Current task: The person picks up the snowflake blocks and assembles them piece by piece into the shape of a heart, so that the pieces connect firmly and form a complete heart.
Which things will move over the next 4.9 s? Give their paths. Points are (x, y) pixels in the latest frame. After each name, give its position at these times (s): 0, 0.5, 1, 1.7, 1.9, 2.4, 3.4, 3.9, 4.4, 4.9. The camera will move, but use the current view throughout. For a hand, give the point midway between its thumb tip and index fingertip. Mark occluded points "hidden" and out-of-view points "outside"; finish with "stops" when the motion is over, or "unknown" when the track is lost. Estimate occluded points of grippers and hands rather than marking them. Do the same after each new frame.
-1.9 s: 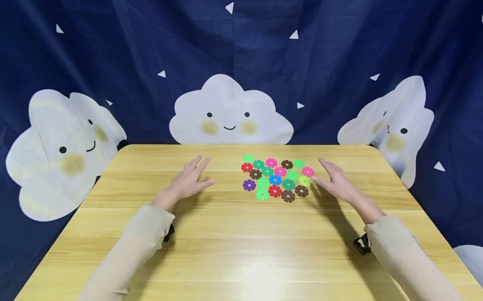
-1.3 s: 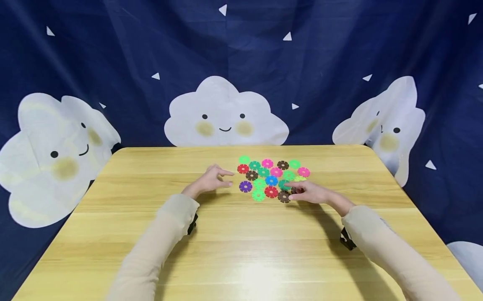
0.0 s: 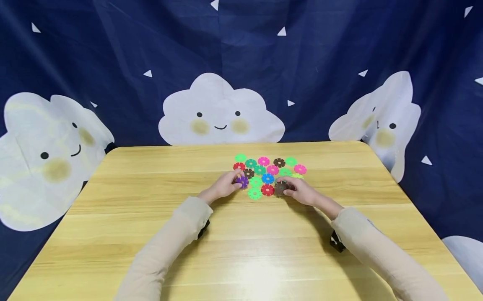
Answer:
purple snowflake block: (242, 181) (251, 172) (258, 172) (259, 174) (259, 174) (260, 172) (254, 172) (241, 168) (243, 171) (242, 172)
brown snowflake block: (281, 189) (280, 175) (276, 170) (272, 173) (272, 173) (271, 171) (267, 169) (255, 167) (257, 171) (256, 174)
left hand: (242, 183) (250, 169) (257, 169) (260, 170) (260, 170) (263, 167) (256, 164) (241, 163) (243, 166) (242, 168)
right hand: (279, 187) (278, 172) (277, 169) (272, 173) (274, 173) (274, 172) (272, 166) (273, 175) (266, 190) (268, 191)

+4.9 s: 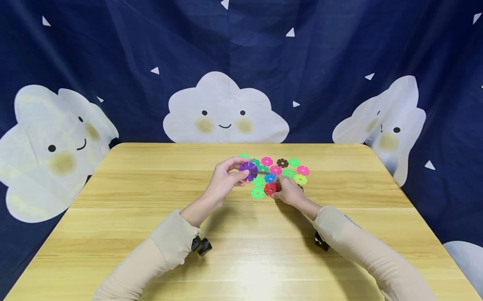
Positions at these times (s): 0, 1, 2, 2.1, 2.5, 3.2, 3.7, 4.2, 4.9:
purple snowflake block: (248, 171) (251, 174) (253, 180) (254, 180) (256, 181) (252, 182) (260, 180) (254, 168) (257, 190)
brown snowflake block: (262, 173) (259, 186) (260, 194) (259, 195) (260, 196) (255, 198) (271, 194) (268, 171) (268, 181)
red snowflake block: (270, 189) (272, 168) (270, 174) (270, 175) (272, 176) (267, 179) (272, 171) (256, 154) (247, 175)
left hand: (248, 167) (253, 167) (255, 174) (256, 175) (258, 175) (256, 178) (262, 175) (253, 163) (261, 168)
right hand: (272, 191) (275, 169) (269, 174) (269, 175) (270, 176) (261, 182) (271, 168) (271, 173) (271, 181)

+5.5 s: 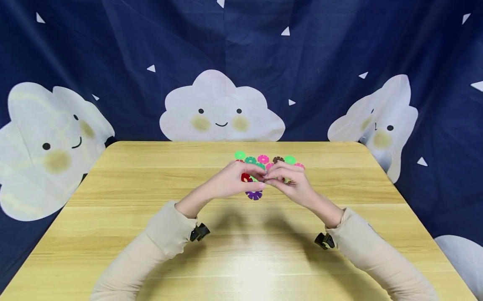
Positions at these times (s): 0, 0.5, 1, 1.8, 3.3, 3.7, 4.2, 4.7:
purple snowflake block: (254, 191) (255, 192) (251, 187) (247, 185) (245, 180) (242, 185) stops
brown snowflake block: (261, 178) (258, 179) (254, 174) stops
red snowflake block: (246, 177) (246, 178) (242, 173) (238, 171) (239, 173) (238, 172) hidden hidden
brown snowflake block: (292, 186) (292, 186) (292, 186) (292, 186) (270, 171) (265, 170) (262, 169) (260, 169)
left hand: (266, 182) (267, 186) (261, 178) (257, 176) (257, 179) stops
right hand: (266, 182) (265, 181) (276, 170) (290, 186) (271, 170) (267, 169) (264, 169) (262, 169)

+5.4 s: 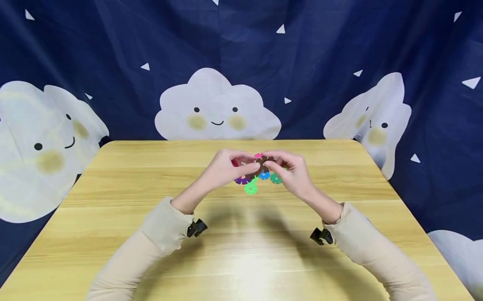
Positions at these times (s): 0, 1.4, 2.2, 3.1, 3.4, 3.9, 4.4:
purple snowflake block: (242, 180) (244, 169) (244, 189) (239, 182) (238, 181) (239, 184) (242, 184)
red snowflake block: (235, 163) (234, 165) (231, 185) (228, 179) (227, 179) (227, 182) (230, 183)
brown snowflake block: (261, 165) (265, 159) (253, 167) (246, 164) stops
left hand: (257, 163) (255, 162) (252, 161) (247, 159) stops
right hand: (263, 160) (269, 157) (259, 162) (266, 156) (272, 168) (275, 180) (276, 182)

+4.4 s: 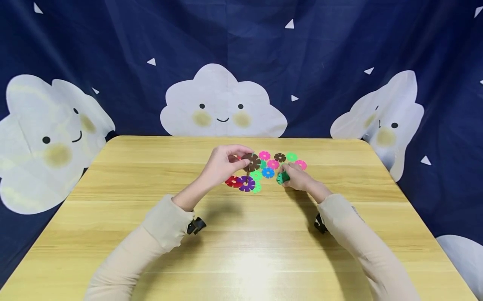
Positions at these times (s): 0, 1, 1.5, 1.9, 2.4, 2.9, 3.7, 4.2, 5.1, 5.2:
purple snowflake block: (246, 183) (250, 184) (252, 188) (248, 191) (248, 188) (250, 188) (254, 188) (247, 191) (236, 187) (236, 187)
brown snowflake block: (248, 174) (249, 175) (252, 178) (248, 180) (247, 178) (248, 178) (248, 179) (243, 184) hidden hidden
red snowflake block: (234, 181) (237, 186) (238, 189) (234, 192) (235, 189) (236, 189) (242, 193) (234, 195) (224, 191) (225, 190)
brown snowflake block: (251, 162) (248, 161) (252, 163) (248, 167) (247, 165) (247, 163) (244, 170) (239, 166) (231, 167) (232, 167)
teal snowflake block: (283, 177) (273, 159) (270, 164) (262, 164) (256, 164) (256, 162) (252, 161) (249, 167) (242, 168) (243, 167)
left hand: (250, 158) (246, 157) (249, 161) (246, 165) (246, 162) (245, 160) (246, 157) (255, 167) (247, 169) (248, 170)
right hand: (280, 181) (270, 161) (266, 164) (263, 167) (261, 164) (258, 163) (262, 162) (258, 167) (266, 169) (266, 170)

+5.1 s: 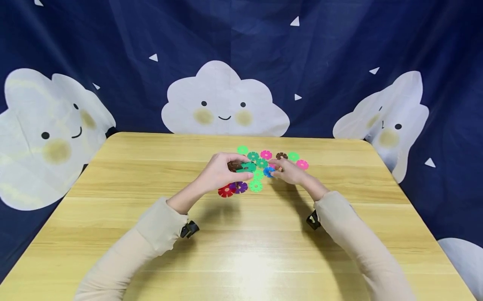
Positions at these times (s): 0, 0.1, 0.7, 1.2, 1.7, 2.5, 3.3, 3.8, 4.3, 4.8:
teal snowflake block: (247, 168) (247, 168) (247, 170) (242, 166) (243, 169) (241, 172) (239, 171) (239, 178) (234, 174) (233, 179)
blue snowflake block: (269, 171) (269, 172) (273, 173) (266, 162) (262, 169) (259, 167) (255, 167) (255, 171) (249, 167) (251, 171)
right hand: (268, 168) (269, 170) (270, 171) (265, 162) (257, 169) (254, 169) (258, 166) (257, 167) (286, 162) (295, 172)

